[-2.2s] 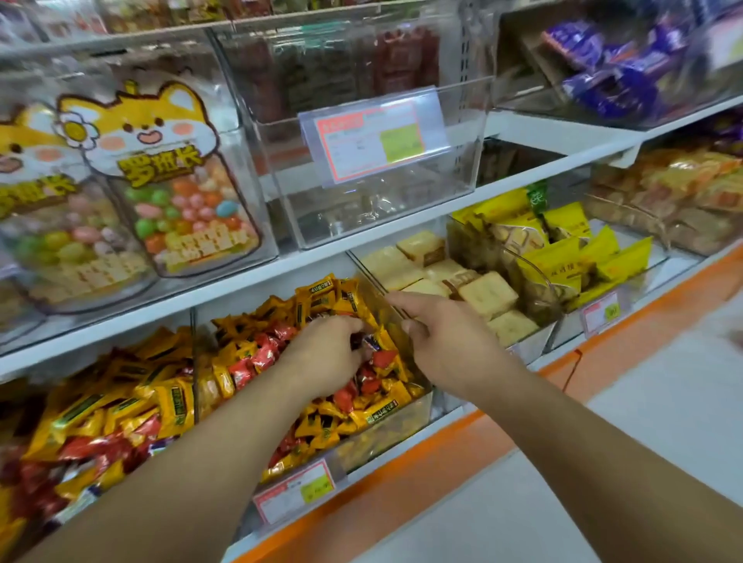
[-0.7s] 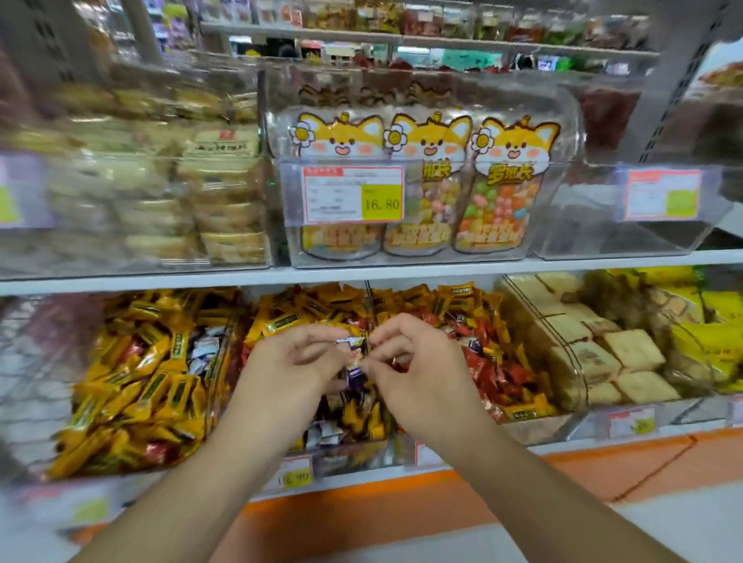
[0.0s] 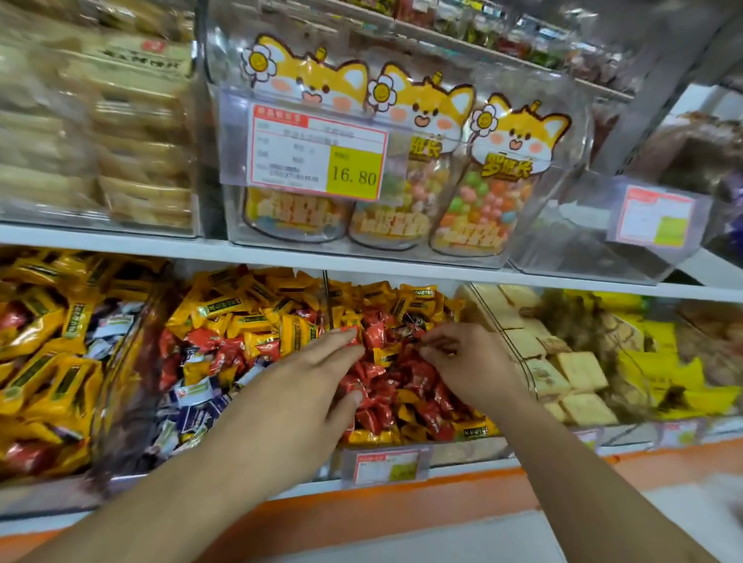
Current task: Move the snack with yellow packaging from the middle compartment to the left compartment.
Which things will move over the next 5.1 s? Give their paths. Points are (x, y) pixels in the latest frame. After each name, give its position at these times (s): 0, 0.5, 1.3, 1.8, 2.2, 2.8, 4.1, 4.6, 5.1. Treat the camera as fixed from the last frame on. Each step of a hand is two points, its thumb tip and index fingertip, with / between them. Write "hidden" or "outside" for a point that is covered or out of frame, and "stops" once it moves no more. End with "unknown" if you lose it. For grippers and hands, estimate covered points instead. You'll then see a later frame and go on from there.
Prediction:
purple and white wrapped candy: (423, 340) (422, 338) (381, 359) hidden hidden hidden hidden hidden hidden
purple and white wrapped candy: hidden hidden hidden hidden (412, 328) (424, 336) (286, 340) hidden hidden
left hand: (371, 374)/(374, 314) (369, 380)/(373, 328) (368, 373)/(371, 328) (242, 349)/(253, 300) (337, 387)/(348, 315) (350, 380)/(360, 316) (284, 345)/(285, 328) (349, 374)/(356, 315) (345, 369)/(350, 310)
right hand: (423, 347)/(422, 342) (423, 352)/(422, 331) (402, 339)/(400, 334) (307, 340)/(301, 324) (434, 327)/(417, 315) (412, 342)/(403, 332) (387, 324)/(385, 319) (409, 330)/(404, 308) (424, 336)/(411, 323)

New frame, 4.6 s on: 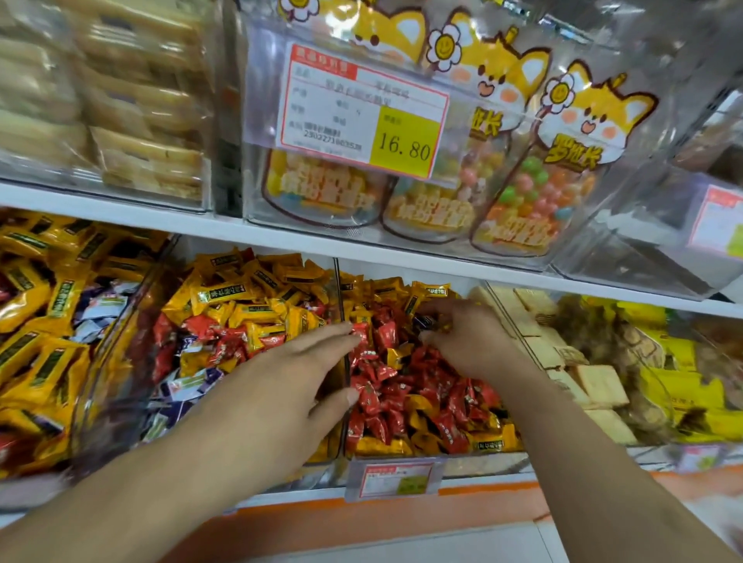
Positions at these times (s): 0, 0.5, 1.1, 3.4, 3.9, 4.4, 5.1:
purple and white wrapped candy: hidden (441, 329) (417, 332) hidden hidden hidden hidden
purple and white wrapped candy: hidden hidden hidden hidden (376, 370) (397, 351) (289, 391)
left hand: (365, 378)/(374, 312) (363, 372)/(369, 306) (332, 356)/(342, 313) (351, 416)/(376, 346) (350, 416)/(379, 348) (348, 398)/(378, 339) (319, 384)/(339, 318)
right hand: (422, 331)/(419, 307) (438, 337)/(424, 323) (423, 305)/(422, 314) (436, 354)/(425, 343) (386, 384)/(369, 355) (407, 353)/(402, 344) (424, 353)/(409, 342)

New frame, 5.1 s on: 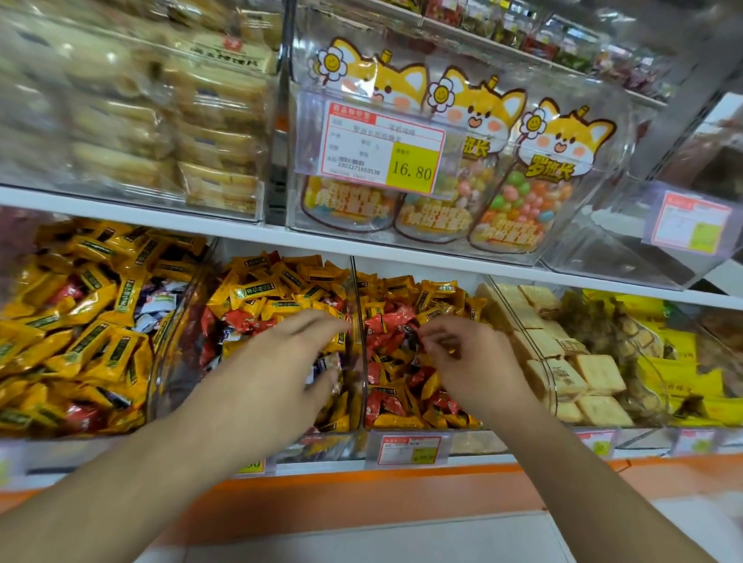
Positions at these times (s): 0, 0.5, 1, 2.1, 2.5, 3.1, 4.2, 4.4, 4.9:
purple and white wrapped candy: hidden hidden hidden hidden hidden (414, 345) (285, 332) (301, 357) hidden
left hand: (343, 364)/(359, 309) (377, 384)/(390, 329) (380, 386)/(392, 332) (344, 351)/(349, 301) (380, 380)/(388, 317) (378, 382)/(387, 320) (297, 342)/(296, 315) (324, 364)/(332, 321) (386, 374)/(396, 320)
right hand: (432, 342)/(419, 332) (437, 350)/(430, 333) (421, 362)/(414, 355) (439, 337)/(424, 326) (415, 340)/(414, 311) (425, 333)/(422, 333) (403, 333)/(394, 324) (462, 337)/(450, 329) (442, 355)/(441, 355)

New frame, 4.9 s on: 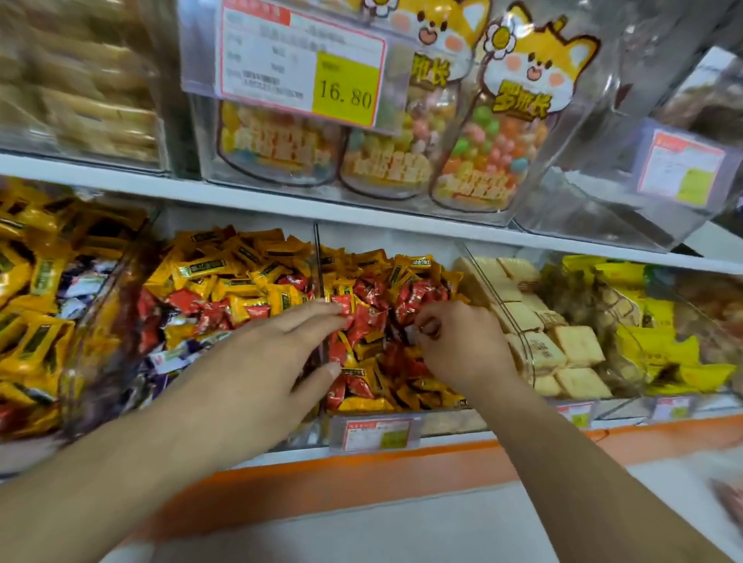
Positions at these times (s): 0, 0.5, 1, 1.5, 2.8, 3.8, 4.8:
purple and white wrapped candy: (412, 334) (412, 334) (396, 336) (326, 323) hidden hidden hidden
purple and white wrapped candy: hidden hidden hidden hidden hidden (396, 341) (340, 325)
left hand: (345, 354)/(357, 294) (343, 361)/(354, 298) (345, 358)/(354, 301) (342, 331)/(337, 307) (334, 365)/(347, 309) (340, 371)/(352, 311) (337, 347)/(342, 299)
right hand: (414, 332)/(413, 332) (405, 342)/(399, 316) (408, 334)/(400, 328) (347, 333)/(348, 307) (407, 314)/(401, 318) (408, 340)/(393, 335) (355, 325)/(362, 318)

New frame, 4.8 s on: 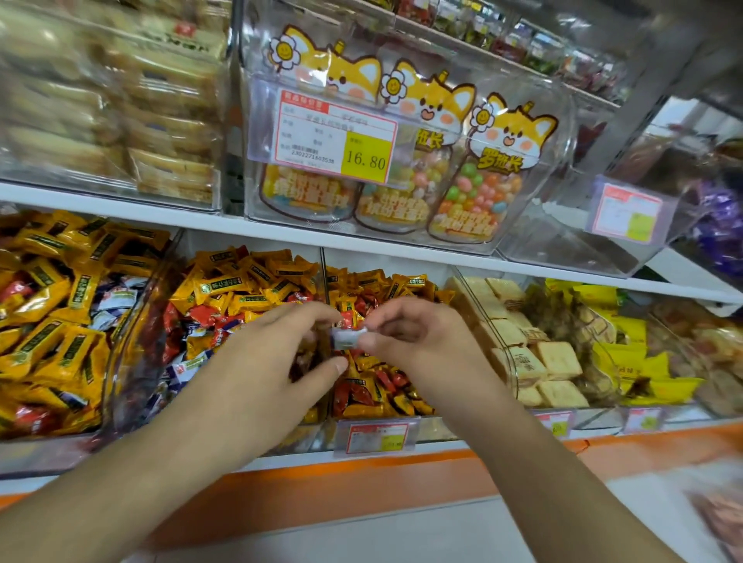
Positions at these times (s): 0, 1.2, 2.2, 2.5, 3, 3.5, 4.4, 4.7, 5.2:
purple and white wrapped candy: hidden hidden (378, 338) (391, 321) (267, 330) hidden hidden hidden hidden
left hand: (347, 357)/(351, 316) (345, 362)/(348, 297) (342, 370)/(343, 301) (344, 356)/(343, 297) (287, 322)/(287, 322) (346, 370)/(355, 309) (343, 377)/(354, 317) stops
right hand: (361, 338)/(367, 332) (380, 343)/(371, 323) (393, 339)/(382, 337) (406, 322)/(401, 314) (363, 320)/(369, 310) (413, 339)/(404, 322) (433, 327)/(431, 306) (395, 369)/(383, 367) (412, 371)/(397, 352)

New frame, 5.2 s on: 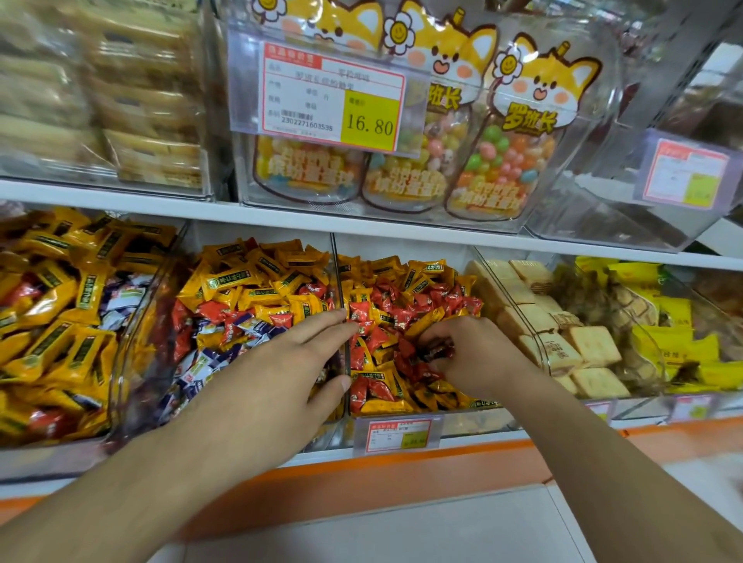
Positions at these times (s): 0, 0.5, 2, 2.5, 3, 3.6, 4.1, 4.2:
left hand: (355, 372)/(365, 308) (358, 367)/(368, 301) (363, 378)/(380, 329) (362, 384)/(382, 339) (361, 383)/(383, 334) stops
right hand: (433, 362)/(417, 342) (460, 350)/(436, 338) (440, 351)/(434, 345) (427, 353)/(419, 356) (433, 360)/(404, 337) (418, 360)/(393, 359) (425, 366)/(405, 355) (428, 367)/(406, 353)

